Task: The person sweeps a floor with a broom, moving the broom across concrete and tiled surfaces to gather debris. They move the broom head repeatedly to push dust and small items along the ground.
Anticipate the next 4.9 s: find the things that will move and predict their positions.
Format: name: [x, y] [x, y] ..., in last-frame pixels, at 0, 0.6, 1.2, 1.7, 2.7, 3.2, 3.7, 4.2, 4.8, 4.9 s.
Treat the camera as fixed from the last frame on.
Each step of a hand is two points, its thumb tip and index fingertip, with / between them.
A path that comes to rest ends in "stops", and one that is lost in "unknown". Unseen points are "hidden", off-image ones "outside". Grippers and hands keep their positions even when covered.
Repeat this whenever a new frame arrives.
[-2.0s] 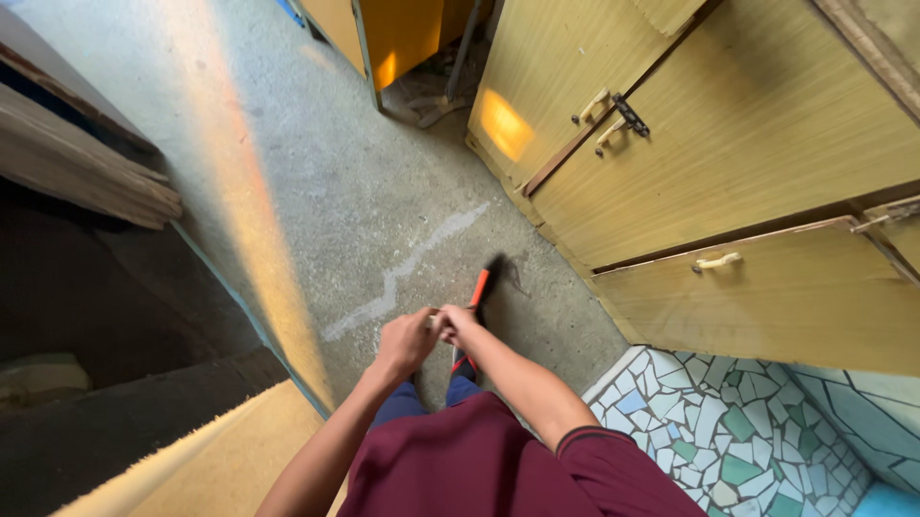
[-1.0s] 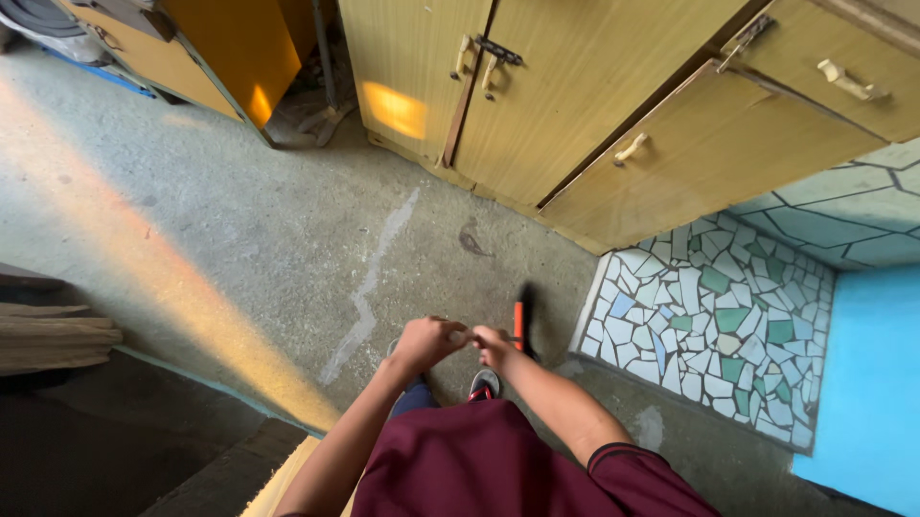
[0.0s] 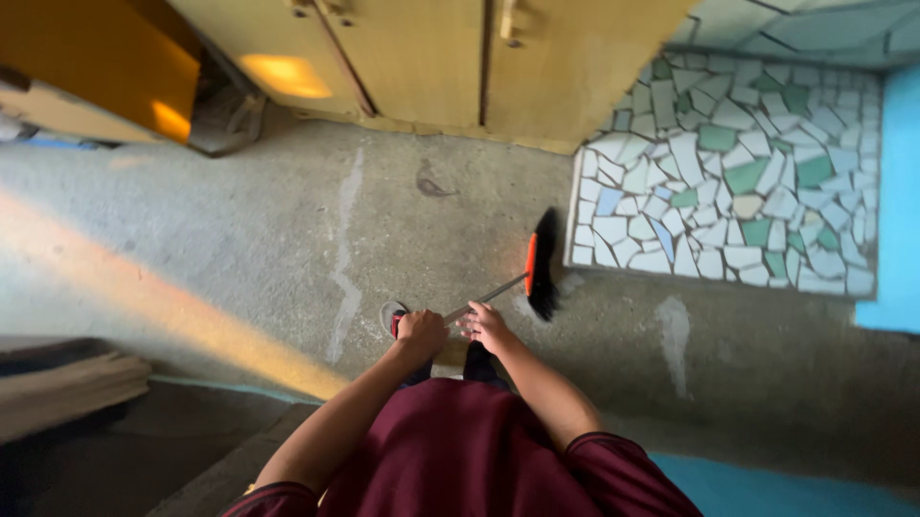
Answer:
broom with orange head and black bristles: [530, 269] [491, 259] [576, 297] [545, 311] [549, 282] [480, 257] [543, 271] [536, 275] [518, 295] [529, 298]
left hand: [443, 329]/[434, 331] [434, 327]/[424, 329] [477, 334]/[462, 338] [449, 342]/[442, 342] [473, 317]/[465, 320] [413, 316]/[407, 324] [455, 311]/[446, 319] [441, 316]/[429, 325] [410, 309]/[397, 326] [418, 308]/[406, 324]
right hand: [469, 298]/[467, 301] [443, 295]/[448, 299] [487, 309]/[493, 318] [469, 313]/[473, 325] [484, 298]/[487, 308] [423, 287]/[426, 294] [473, 293]/[472, 297] [458, 297]/[455, 301] [431, 301]/[435, 316] [438, 300]/[442, 315]

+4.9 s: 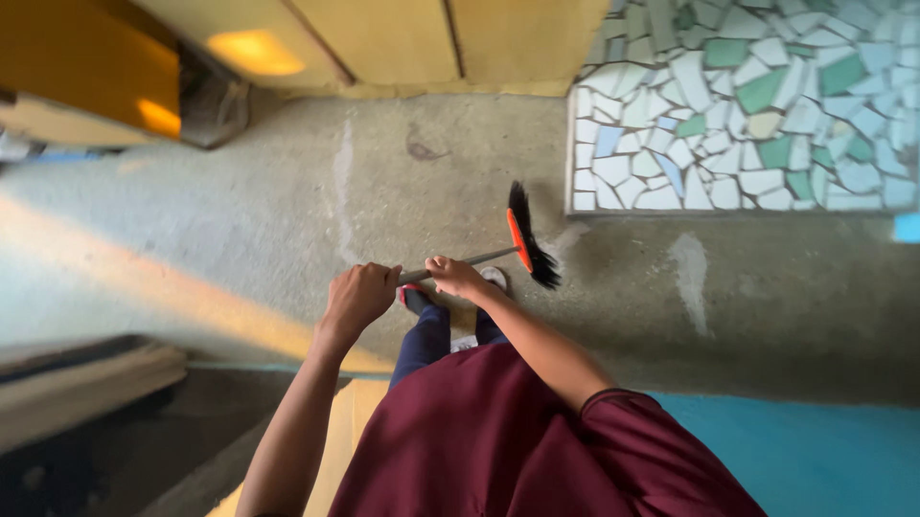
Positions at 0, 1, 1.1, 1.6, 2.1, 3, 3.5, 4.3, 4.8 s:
broom with orange head and black bristles: [519, 246] [695, 322] [705, 312] [777, 146] outside outside outside [716, 98] [857, 96]
left hand: [397, 268]/[389, 286] [611, 251]/[582, 254] [622, 237]/[590, 241] [669, 176]/[650, 182] [845, 129]/[821, 139] [882, 179]/[863, 171] [878, 160]/[862, 157] [689, 143]/[678, 157] [803, 113]/[783, 134]
right hand: [428, 260]/[437, 275] [607, 268]/[599, 271] [608, 260]/[605, 255] [652, 187]/[644, 192] [799, 157]/[791, 160] [853, 164]/[842, 170] [823, 155]/[817, 169] [630, 157]/[625, 172] [734, 141]/[741, 149]

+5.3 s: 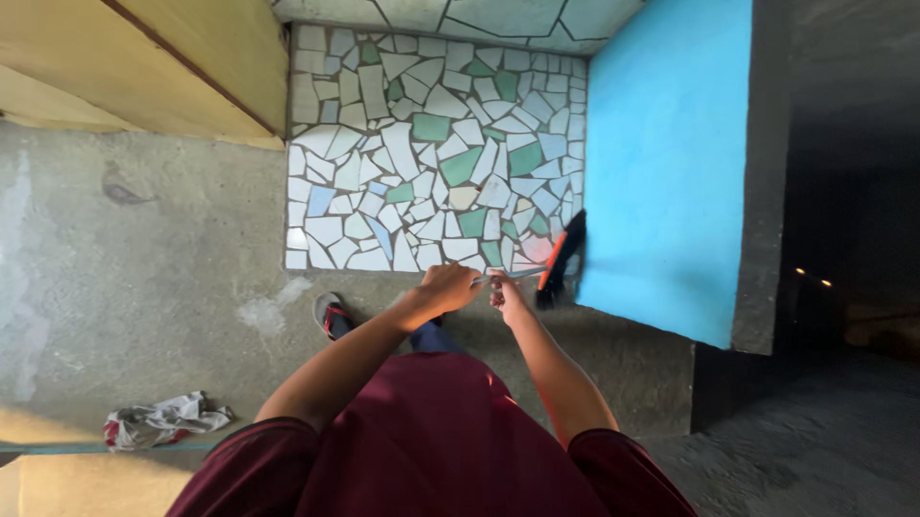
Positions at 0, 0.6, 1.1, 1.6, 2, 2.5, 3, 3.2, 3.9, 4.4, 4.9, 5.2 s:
broom with orange head and black bristles: [551, 263] [461, 246] [255, 261] [249, 293] [499, 273] [544, 269] [357, 257] [263, 257] [428, 282] [575, 271] [570, 273] [524, 263]
left hand: [482, 283]/[474, 283] [384, 267]/[384, 271] [168, 335]/[177, 335] [104, 364]/[115, 365] [385, 296]/[382, 290] [464, 301]/[456, 305] [257, 322]/[264, 334] [181, 344]/[197, 355] [325, 275]/[327, 279] [517, 323]/[516, 312] [493, 320]/[499, 313] [449, 320]/[449, 317]
right hand: [489, 266]/[492, 274] [398, 267]/[417, 252] [250, 314]/[251, 298] [222, 342]/[227, 329] [423, 297]/[429, 290] [487, 283]/[495, 287] [328, 304]/[332, 299] [269, 307]/[272, 303] [386, 288]/[390, 280] [525, 304]/[532, 282] [513, 284]/[509, 285] [469, 283]/[467, 288]

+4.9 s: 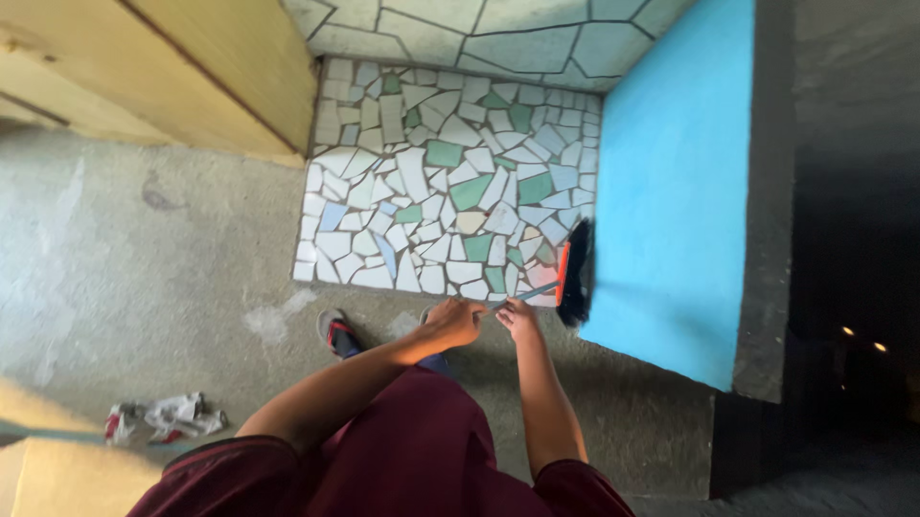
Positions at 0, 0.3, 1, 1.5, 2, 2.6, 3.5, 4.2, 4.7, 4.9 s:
broom with orange head and black bristles: [561, 279] [514, 265] [477, 253] [470, 250] [300, 243] [165, 272] [410, 261] [410, 256] [376, 267] [376, 264]
left hand: [478, 316]/[486, 311] [433, 311]/[434, 309] [388, 323]/[380, 326] [370, 327]/[375, 319] [210, 338]/[216, 348] [99, 341]/[99, 339] [284, 325]/[291, 317] [288, 303]/[299, 302] [303, 287]/[298, 287] [316, 276]/[313, 280]
right hand: [505, 288]/[502, 290] [462, 284]/[460, 289] [412, 285]/[408, 288] [416, 282]/[416, 289] [270, 301]/[272, 310] [198, 305]/[197, 316] [371, 283]/[376, 299] [369, 277]/[374, 284] [376, 342]/[371, 348] [400, 339]/[400, 334]

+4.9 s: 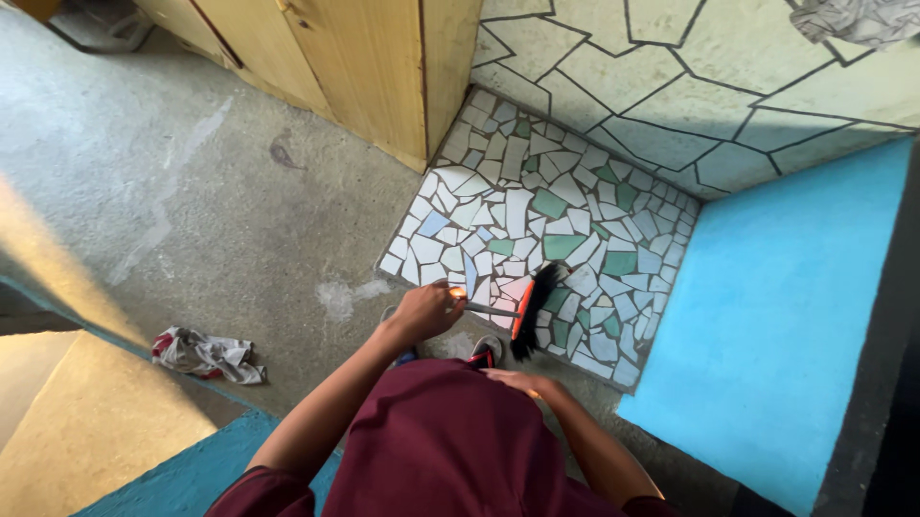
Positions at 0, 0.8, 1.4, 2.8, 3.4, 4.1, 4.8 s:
broom with orange head and black bristles: [520, 312] [591, 340] [583, 322] [569, 319] [515, 309] [579, 330] [481, 280]
left hand: [465, 304]/[454, 304] [521, 323]/[499, 329] [494, 321]/[484, 326] [521, 330]/[520, 307] [418, 343]/[416, 339] [459, 333]/[457, 331] [384, 322]/[388, 314]
right hand: [488, 378]/[482, 372] [516, 332]/[521, 327] [499, 322]/[508, 315] [516, 320]/[521, 314] [436, 334]/[438, 328] [486, 332]/[494, 323] [410, 312]/[414, 305]

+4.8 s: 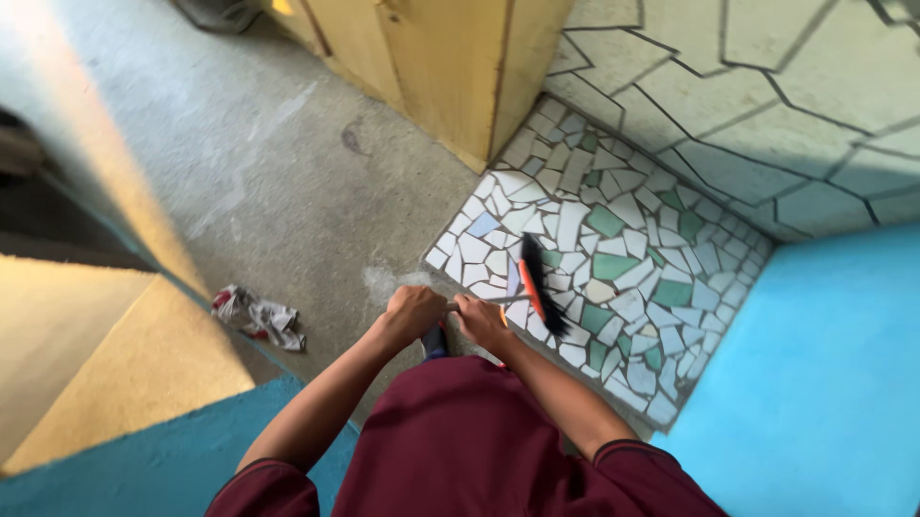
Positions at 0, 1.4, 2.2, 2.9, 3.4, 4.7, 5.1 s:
broom with orange head and black bristles: [530, 293] [626, 362] [704, 408] [602, 323] [438, 247] [649, 378] [535, 272]
left hand: [429, 319]/[433, 312] [506, 319]/[492, 312] [586, 391]/[586, 389] [508, 332]/[505, 330] [374, 285]/[383, 279] [535, 343]/[542, 333] [467, 326]/[467, 310]
right hand: [454, 313]/[459, 307] [523, 325]/[524, 326] [618, 385]/[634, 374] [533, 325]/[539, 320] [398, 279]/[396, 271] [567, 339]/[562, 335] [481, 288]/[472, 290]

